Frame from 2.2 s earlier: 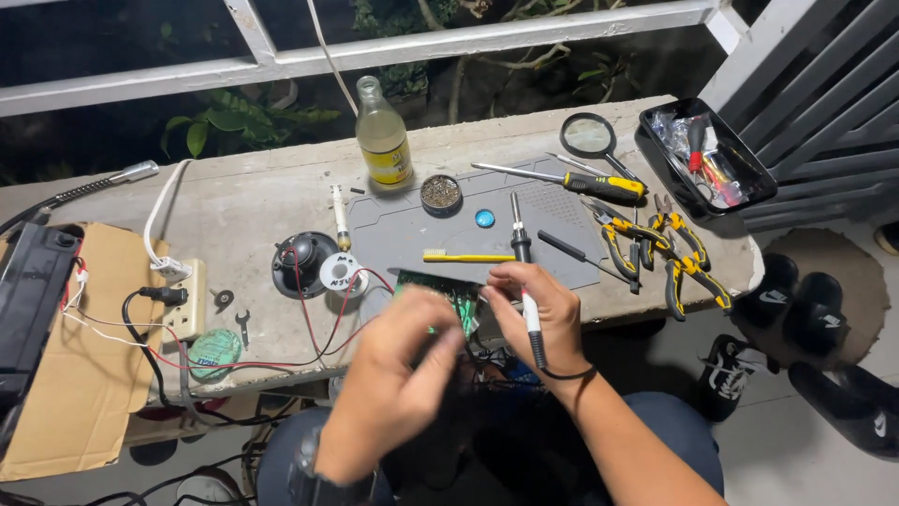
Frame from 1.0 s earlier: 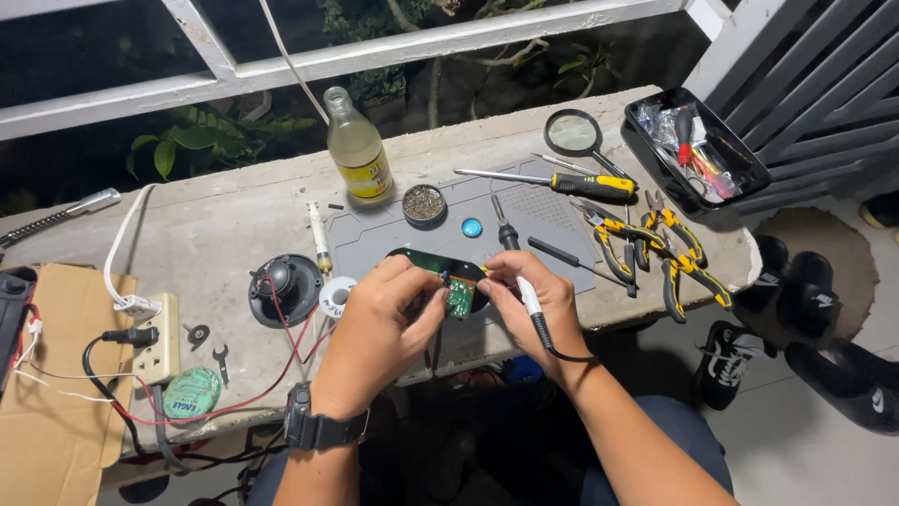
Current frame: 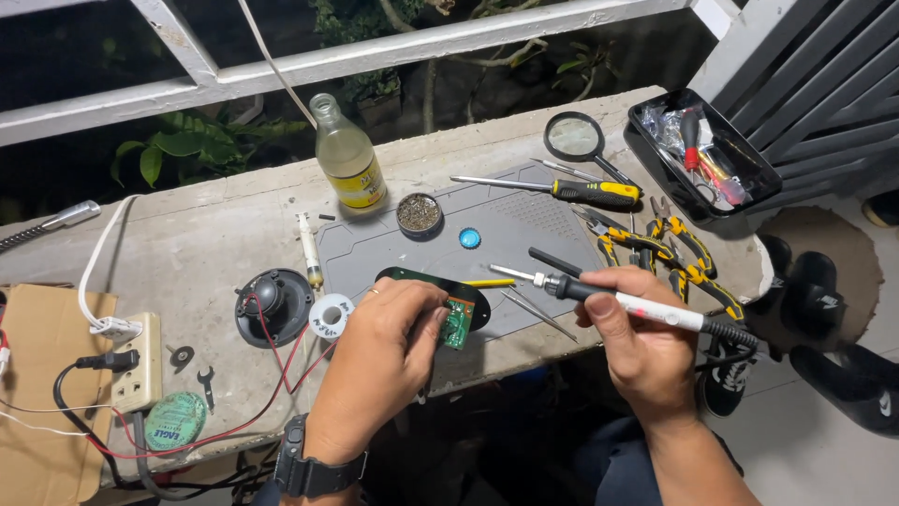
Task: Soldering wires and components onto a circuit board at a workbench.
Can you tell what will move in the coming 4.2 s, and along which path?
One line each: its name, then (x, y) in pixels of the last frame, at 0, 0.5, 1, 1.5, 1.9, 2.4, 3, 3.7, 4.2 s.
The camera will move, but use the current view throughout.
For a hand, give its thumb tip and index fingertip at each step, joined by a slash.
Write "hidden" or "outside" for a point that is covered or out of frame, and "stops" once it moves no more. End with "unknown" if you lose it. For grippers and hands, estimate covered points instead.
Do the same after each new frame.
soldering iron with white and black handle: (607, 298) (564, 324) (556, 323) (558, 325) (573, 320) (571, 321) (563, 323) (566, 321) (522, 304)
left hand: (442, 313)/(446, 312) (447, 310)/(447, 312) (445, 314)/(445, 317) (444, 310)/(445, 314) (450, 315)/(446, 316) (451, 316)/(450, 320) (452, 315)/(449, 319) (445, 308)/(445, 309) (424, 303)/(429, 305)
right hand: (595, 296)/(587, 282) (548, 319)/(547, 310) (541, 320)/(541, 311) (543, 320)/(542, 311) (561, 314)/(558, 309) (558, 314)/(554, 309) (549, 315)/(547, 311) (554, 316)/(551, 310) (489, 318)/(490, 300)

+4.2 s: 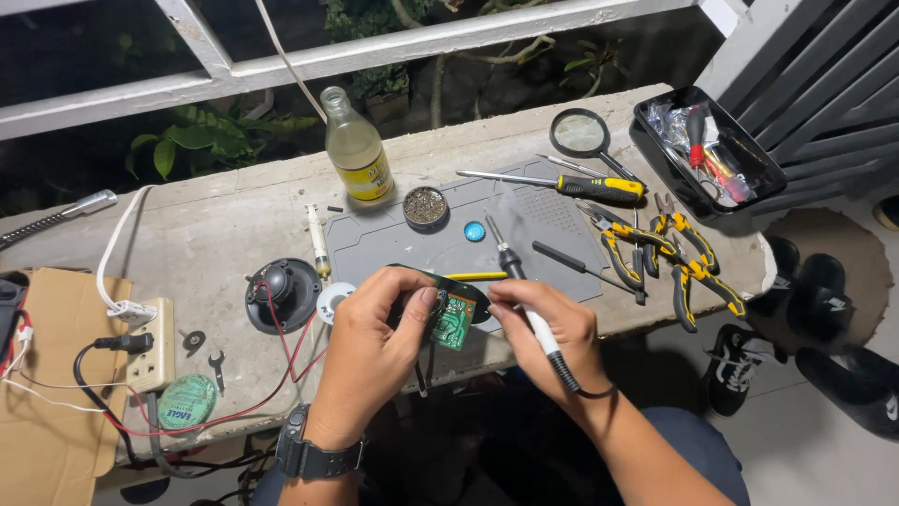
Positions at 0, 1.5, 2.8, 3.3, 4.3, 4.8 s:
soldering iron with white and black handle: (524, 295) (514, 295) (504, 287) (502, 304) (496, 312) (483, 339)
green circuit board with black panel: (438, 308) (433, 326) (434, 316) (431, 344) (390, 349) (382, 320)
left hand: (428, 291)/(433, 294) (419, 324)/(419, 322) (418, 321)/(431, 312) (386, 333)/(373, 302) (345, 319)/(335, 293) (333, 299)/(317, 290)
right hand: (492, 308)/(493, 290) (491, 294)/(481, 289) (483, 289)/(470, 286) (481, 305)/(467, 303) (464, 312)/(459, 306) (444, 359)/(457, 341)

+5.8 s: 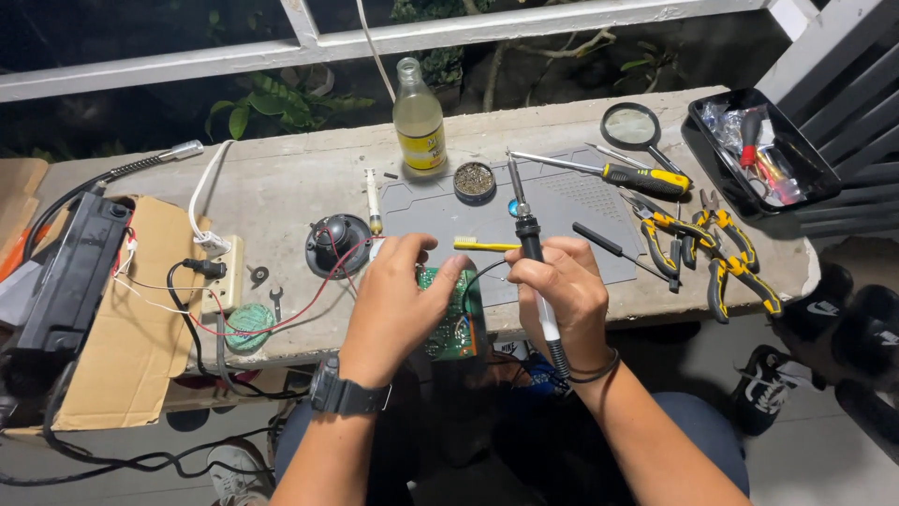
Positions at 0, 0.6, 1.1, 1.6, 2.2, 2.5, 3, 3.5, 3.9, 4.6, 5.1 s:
soldering iron with white and black handle: (537, 274) (513, 272) (531, 266) (535, 284) (550, 272) (618, 264) (698, 310) (622, 236) (620, 233) (607, 251) (607, 251)
green circuit board with black panel: (449, 316) (442, 334) (458, 334) (464, 315) (471, 305) stops
metal tweezers: (576, 280) (576, 280) (576, 280) (576, 280) (576, 280) (576, 280) (576, 280) (576, 280) (576, 280) (561, 274) (440, 283)
left hand: (461, 260)/(436, 244) (460, 289)/(469, 278) (435, 275)/(442, 286) (447, 278)/(443, 282) (463, 269)/(450, 283) (457, 264)/(447, 281) stops
right hand: (528, 265)/(508, 284) (497, 262)/(485, 282) (499, 270)/(500, 274) (511, 284)/(504, 290) (516, 270)/(515, 273) (597, 270)/(594, 257) (732, 328)/(696, 304) (652, 244)/(627, 245) (645, 241)/(631, 240) (575, 276)/(574, 259) (509, 299)/(507, 286)

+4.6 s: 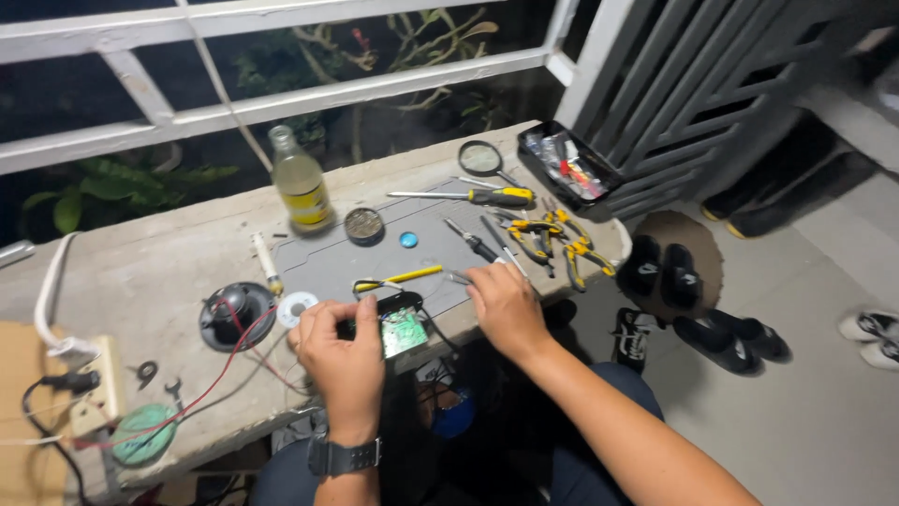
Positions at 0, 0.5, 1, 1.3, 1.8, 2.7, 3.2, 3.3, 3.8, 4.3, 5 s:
metal tweezers: (459, 278) (374, 290) (367, 293) (368, 294) (363, 296) (384, 291) (381, 294) (375, 293) (359, 297) (366, 303) (353, 320)
left hand: (368, 301)/(362, 319) (368, 302)/(362, 319) (367, 299)/(361, 318) (368, 300)/(362, 319) (368, 297)/(361, 317) (390, 315)/(363, 318) (389, 313)/(360, 314) (389, 314)/(360, 314) (390, 317)/(359, 316) (389, 315)/(358, 316) (368, 315)/(362, 313)
right hand: (471, 288)/(466, 274) (423, 317)/(418, 307) (417, 314)/(410, 312) (417, 317)/(410, 314) (413, 311)/(405, 314) (424, 312)/(417, 312) (444, 313)/(435, 308) (443, 312)/(435, 307) (430, 316)/(424, 315) (418, 322)/(408, 317) (410, 316)/(405, 314)

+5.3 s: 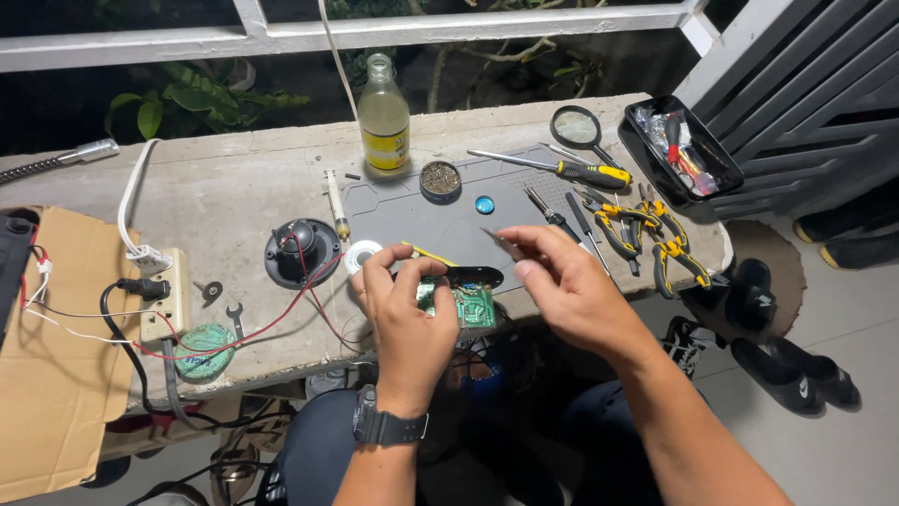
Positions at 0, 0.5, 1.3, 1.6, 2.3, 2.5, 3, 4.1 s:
soldering iron with white and black handle: (567, 236) (567, 236) (585, 240) (575, 241) (607, 231) (642, 229) (610, 253) (595, 288)
green circuit board with black panel: (458, 298) (472, 283) (478, 278) (480, 286) stops
metal tweezers: (506, 246) (484, 260) (453, 263) (456, 277) (455, 279) (445, 268) stops
left hand: (437, 285)/(440, 274) (474, 270)/(480, 245) (475, 269)/(468, 253) (478, 278)/(469, 265) (477, 286)/(468, 271) (458, 273)/(455, 259) (451, 277)/(456, 266) (450, 279)/(456, 268)
right hand: (523, 265)/(498, 240) (494, 260)/(478, 246) (586, 263)/(584, 273) (606, 244)/(566, 259) (632, 253)/(599, 238) (675, 258)/(648, 229) (612, 259)/(617, 248) (594, 288)/(589, 280)

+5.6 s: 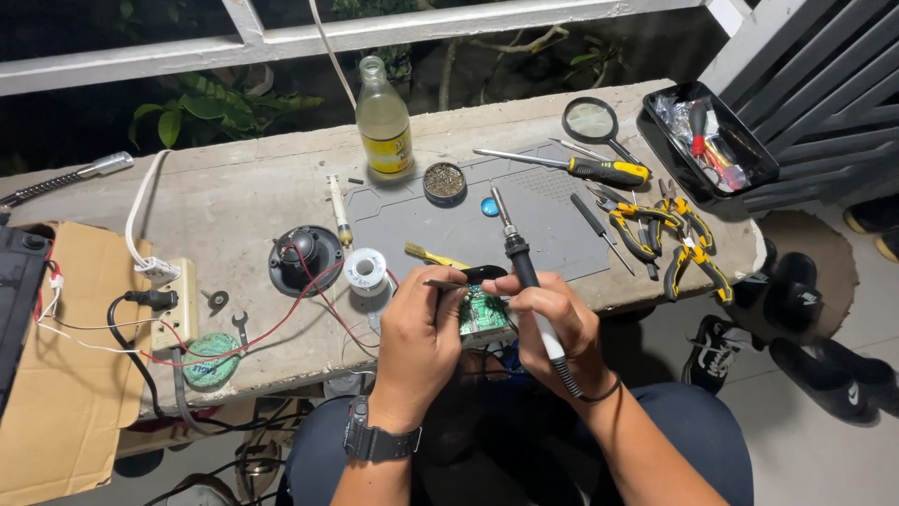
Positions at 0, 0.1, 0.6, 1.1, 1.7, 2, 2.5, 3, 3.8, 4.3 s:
soldering iron with white and black handle: (531, 288) (525, 292) (507, 291) (630, 277) (596, 291) (604, 289) (606, 289) (607, 288) (589, 290) (585, 291)
right hand: (510, 298)/(510, 311) (505, 300)/(502, 314) (484, 309)/(478, 309) (628, 290)/(633, 256) (596, 291)/(591, 278) (606, 290)/(598, 278) (606, 287)/(600, 278) (607, 285)/(601, 276) (584, 287)/(579, 281) (580, 285)/(576, 278)

